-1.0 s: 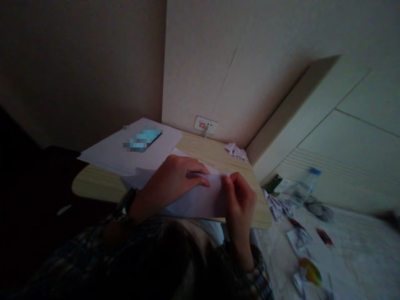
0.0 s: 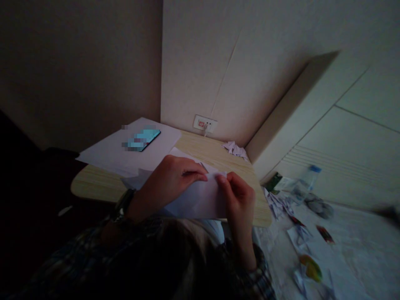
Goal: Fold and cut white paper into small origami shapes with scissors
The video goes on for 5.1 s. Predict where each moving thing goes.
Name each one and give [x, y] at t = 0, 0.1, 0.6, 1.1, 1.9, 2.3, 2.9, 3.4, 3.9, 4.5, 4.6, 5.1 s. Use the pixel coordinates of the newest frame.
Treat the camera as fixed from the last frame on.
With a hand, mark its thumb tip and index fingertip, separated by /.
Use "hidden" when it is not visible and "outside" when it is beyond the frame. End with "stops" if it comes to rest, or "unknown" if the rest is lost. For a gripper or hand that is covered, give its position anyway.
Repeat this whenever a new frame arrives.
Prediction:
creased white paper sheet: [196, 197] [196, 197] [195, 198] [193, 197] [194, 194] [193, 182] [194, 171] [195, 170] [199, 175] [195, 180] [195, 180] [193, 183]
left hand: [204, 173]/[207, 180] [204, 172]/[207, 180] [204, 173]/[208, 177] [203, 177]/[205, 179] [199, 171]/[202, 180] [192, 157]/[194, 165] [187, 150]/[190, 157] [187, 150]/[189, 156] [190, 153]/[188, 159] [186, 151]/[183, 159] [186, 152]/[183, 158] [182, 152]/[179, 160]
right hand: [218, 175]/[222, 193] [219, 175]/[221, 192] [216, 176]/[219, 191] [218, 175]/[221, 192] [211, 179]/[213, 188] [212, 183]/[213, 179] [205, 178]/[206, 176] [209, 178]/[208, 182] [217, 167]/[218, 174] [217, 167]/[217, 176] [217, 168]/[219, 179] [215, 170]/[218, 183]

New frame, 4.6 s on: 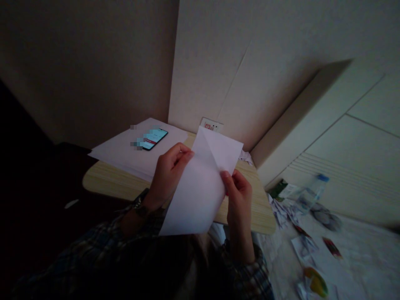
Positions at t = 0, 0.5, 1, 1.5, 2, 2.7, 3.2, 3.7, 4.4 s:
creased white paper sheet: [201, 182] [199, 184] [194, 181] [194, 175] [195, 177] [196, 192] [202, 190] [204, 169] [205, 159]
left hand: [194, 153]/[190, 160] [190, 154]/[187, 161] [184, 152]/[181, 159] [177, 149]/[175, 157] [182, 154]/[180, 160] [191, 161]/[185, 169] [193, 166]/[187, 174] [191, 154]/[194, 157] [194, 157]/[193, 135]
right hand: [223, 171]/[224, 183] [221, 173]/[223, 187] [211, 178]/[213, 188] [210, 177]/[213, 195] [210, 178]/[211, 181] [225, 167]/[228, 175] [239, 164]/[240, 172] [246, 170]/[242, 179] [213, 182]/[214, 173]

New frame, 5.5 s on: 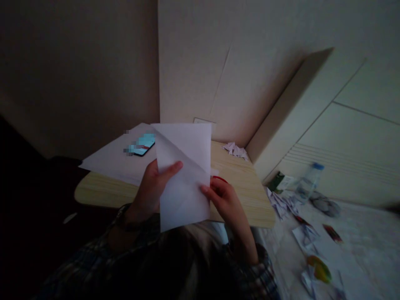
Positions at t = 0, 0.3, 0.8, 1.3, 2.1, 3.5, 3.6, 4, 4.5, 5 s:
creased white paper sheet: [184, 173] [181, 170] [189, 176] [192, 188] [195, 184] [179, 158] [179, 157] [192, 179] [196, 173] [198, 183]
left hand: [185, 162]/[181, 162] [181, 158]/[178, 157] [190, 167]/[186, 169] [196, 177]/[193, 178] [191, 178]/[200, 171] [175, 160]/[175, 148] [175, 160]/[175, 148] [187, 173]/[177, 143] [191, 181]/[189, 161] [191, 181]/[194, 175]
right hand: [200, 186]/[206, 199] [201, 183]/[206, 194] [201, 183]/[206, 188] [211, 177]/[212, 192] [241, 170]/[218, 190] [201, 182]/[206, 190] [204, 180]/[210, 195] [211, 179]/[208, 177] [216, 177]/[213, 181] [218, 182]/[215, 178]

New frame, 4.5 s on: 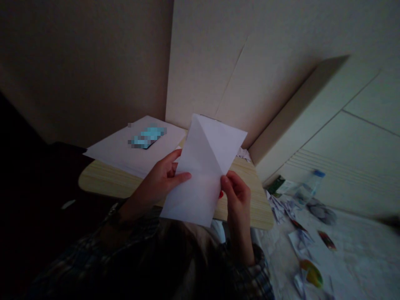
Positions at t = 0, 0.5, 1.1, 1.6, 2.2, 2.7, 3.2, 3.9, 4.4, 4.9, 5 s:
creased white paper sheet: [201, 170] [203, 180] [208, 211] [207, 184] [204, 179] [199, 183] [198, 182] [198, 185] [196, 188] [195, 191] [196, 192]
left hand: [196, 177]/[194, 157] [196, 177]/[199, 171] [192, 182]/[198, 189] [184, 166]/[184, 174] [179, 163]/[182, 174] [174, 158]/[177, 167] [198, 174]/[194, 168] [193, 167]/[189, 168] [198, 176]/[195, 177] [202, 183]/[202, 184] [202, 183]/[201, 185]
right hand: [221, 176]/[217, 179] [222, 180]/[220, 177] [229, 183]/[217, 184] [247, 178]/[236, 178] [245, 178]/[223, 183] [227, 180]/[219, 185] [216, 181]/[224, 168] [220, 179]/[221, 184] [218, 181]/[216, 187] [210, 183]/[210, 188] [212, 182]/[211, 189]

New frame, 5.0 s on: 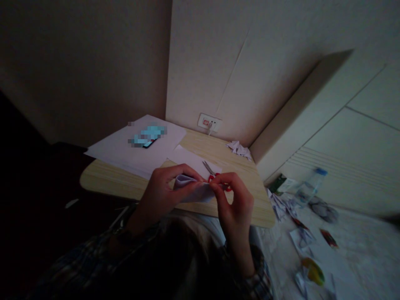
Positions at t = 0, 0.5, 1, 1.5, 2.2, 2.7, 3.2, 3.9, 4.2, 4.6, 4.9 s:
creased white paper sheet: [196, 190] [198, 189] [198, 187] [199, 182] [197, 177] [198, 184] [199, 181] [205, 186] [212, 185] [208, 188] [200, 185]
left hand: [202, 182]/[201, 183] [193, 176]/[193, 179] [195, 176]/[194, 180] [190, 171]/[190, 174] [185, 165]/[184, 170] [192, 171]/[194, 175] [187, 168]/[187, 171] [189, 173]/[193, 178] [190, 176]/[192, 181] [189, 169]/[190, 172] [190, 171]/[188, 174]
right hand: [213, 181]/[212, 187] [218, 182]/[215, 186] [216, 181]/[213, 184] [226, 177]/[223, 180] [224, 176]/[223, 179] [209, 179]/[208, 179] [225, 180]/[224, 182] [221, 183]/[219, 185] [227, 184]/[225, 186] [227, 181]/[223, 185] [223, 181]/[221, 186]

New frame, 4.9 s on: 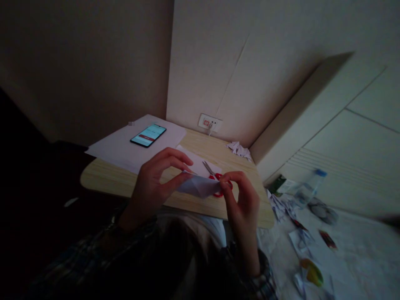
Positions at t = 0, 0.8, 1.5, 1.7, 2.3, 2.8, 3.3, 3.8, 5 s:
creased white paper sheet: [200, 185] [196, 192] [198, 193] [210, 189] [206, 186] [202, 187] [197, 168] [200, 162] [187, 172]
left hand: [191, 171]/[188, 174] [205, 185]/[205, 189] [208, 186]/[207, 190] [199, 181]/[200, 186] [190, 172]/[190, 175] [201, 178]/[202, 181] [174, 156]/[172, 158] [180, 162]/[175, 161] [183, 170]/[180, 165]
right hand: [223, 181]/[221, 186] [212, 186]/[209, 189] [219, 183]/[216, 189] [240, 180]/[237, 184] [236, 178]/[235, 181] [207, 181]/[203, 184] [227, 174]/[228, 171] [207, 174]/[217, 167] [205, 180]/[206, 172]

